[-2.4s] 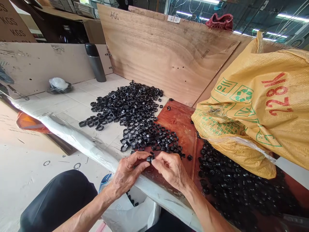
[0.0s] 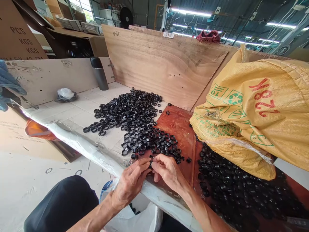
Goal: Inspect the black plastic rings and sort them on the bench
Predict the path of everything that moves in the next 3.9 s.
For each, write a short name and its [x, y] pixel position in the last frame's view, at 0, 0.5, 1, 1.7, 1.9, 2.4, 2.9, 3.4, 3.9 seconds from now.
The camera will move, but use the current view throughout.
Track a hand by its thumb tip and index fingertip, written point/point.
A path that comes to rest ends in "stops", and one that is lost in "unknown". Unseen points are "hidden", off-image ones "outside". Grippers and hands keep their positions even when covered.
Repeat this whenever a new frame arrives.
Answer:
left hand: [146, 170]/[151, 166] [147, 170]/[146, 167] [142, 187]/[139, 183] [142, 156]/[139, 150] [146, 163]/[142, 161] [159, 171]/[157, 173] [154, 169]/[153, 172] [147, 166]/[151, 161] [141, 166]/[143, 160]
right hand: [152, 163]/[153, 168] [151, 168]/[150, 166] [154, 168]/[157, 168] [183, 172]/[189, 161] [168, 177]/[171, 156] [177, 148]/[177, 146] [158, 150]/[163, 142] [166, 179]/[166, 172] [152, 168]/[146, 168]

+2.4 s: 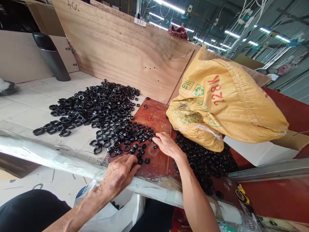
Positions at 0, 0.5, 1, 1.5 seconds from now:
left hand: [138, 163]/[136, 165] [132, 162]/[131, 165] [125, 160]/[129, 155] [118, 161]/[121, 156]
right hand: [155, 139]/[155, 137] [136, 144]/[141, 135] [144, 169]/[144, 162] [130, 161]/[124, 163]

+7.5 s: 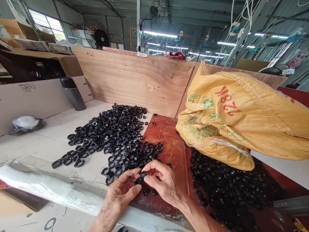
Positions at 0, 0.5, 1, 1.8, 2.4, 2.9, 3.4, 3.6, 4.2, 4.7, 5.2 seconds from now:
black plastic ring: [139, 181] [139, 179] [139, 179] [139, 179] [138, 179] [139, 179] [139, 180] [139, 180] [139, 180] [138, 179] [133, 176]
left hand: [140, 182]/[139, 171] [138, 184]/[136, 175] [139, 184]/[138, 177] [139, 183]/[138, 176] [138, 183]/[137, 176] [139, 183]/[137, 176] [139, 184]/[138, 178] [139, 185]/[138, 178] [138, 185]/[138, 178] [138, 183]/[137, 177] [134, 179]/[131, 173]
right hand: [146, 177]/[144, 172] [144, 181]/[140, 176] [142, 184]/[139, 177] [144, 175]/[145, 175] [145, 180]/[141, 177] [145, 185]/[141, 178] [143, 183]/[143, 180] [142, 182]/[144, 181] [143, 182]/[142, 182] [144, 179]/[150, 189] [142, 196]/[135, 191]

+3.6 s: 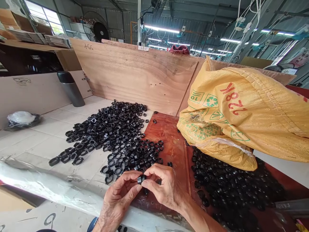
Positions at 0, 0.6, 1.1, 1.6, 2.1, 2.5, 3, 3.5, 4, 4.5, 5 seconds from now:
black plastic ring: [140, 180] [140, 180] [139, 178] [133, 175] [135, 175] [138, 176] stops
left hand: [140, 184]/[139, 177] [139, 185]/[139, 178] [139, 183]/[138, 176] [135, 179]/[132, 172] [137, 180]/[133, 172] [139, 182]/[136, 173] [140, 183]/[139, 175] [139, 183]/[139, 176] [139, 184]/[139, 176] [137, 181]/[136, 174] [139, 181]/[138, 174]
right hand: [143, 181]/[145, 180] [144, 182]/[143, 182] [145, 179]/[151, 190] [143, 196]/[136, 191] [145, 181]/[147, 182] [144, 180]/[140, 175] [142, 180]/[141, 175] [145, 179]/[143, 182] [146, 178]/[146, 188] [143, 182]/[150, 189] [144, 181]/[144, 180]

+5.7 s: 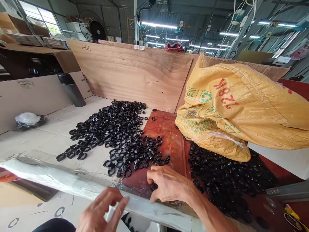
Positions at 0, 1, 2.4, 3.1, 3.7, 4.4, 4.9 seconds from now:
black plastic ring: [127, 173] [132, 179] [136, 174] [137, 178] [136, 175] [134, 172] [137, 177]
small black plastic cap: [154, 187] [141, 176] [139, 173] [139, 173] [138, 173] [137, 171] hidden
left hand: [127, 198]/[125, 195] [132, 181]/[136, 174] [134, 181]/[135, 173] [138, 181]/[140, 176] [135, 179]/[137, 173] [134, 175]/[136, 171] [132, 187]/[136, 180]
right hand: [152, 196]/[153, 187] [139, 180]/[138, 170] [138, 177]/[140, 171] [137, 175]/[145, 184] [140, 172]/[141, 179] [138, 177]/[143, 181] [140, 177]/[141, 177]

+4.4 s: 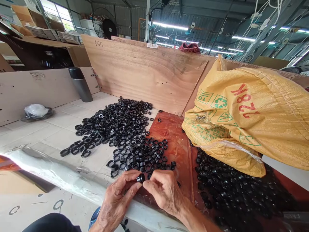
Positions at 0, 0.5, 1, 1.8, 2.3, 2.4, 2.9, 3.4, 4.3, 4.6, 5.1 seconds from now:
black plastic ring: [140, 179] [143, 184] hidden hidden hidden hidden hidden hidden hidden hidden hidden
black plastic ring: hidden hidden hidden hidden [139, 171] [141, 175] [142, 178] [143, 177] [142, 176] [141, 177] [142, 180]
small black plastic cap: hidden hidden hidden hidden [150, 174] [151, 174] [146, 176] [146, 176] [144, 175] [144, 176] [144, 179]
left hand: [139, 181]/[141, 177] [137, 194]/[141, 187] unknown
right hand: [144, 184]/[149, 189] [146, 183]/[146, 183] [152, 181]/[148, 177] [148, 182]/[143, 177] [149, 179]/[147, 171] [147, 179]/[149, 168] [145, 180]/[144, 176] [147, 180]/[144, 173] unknown

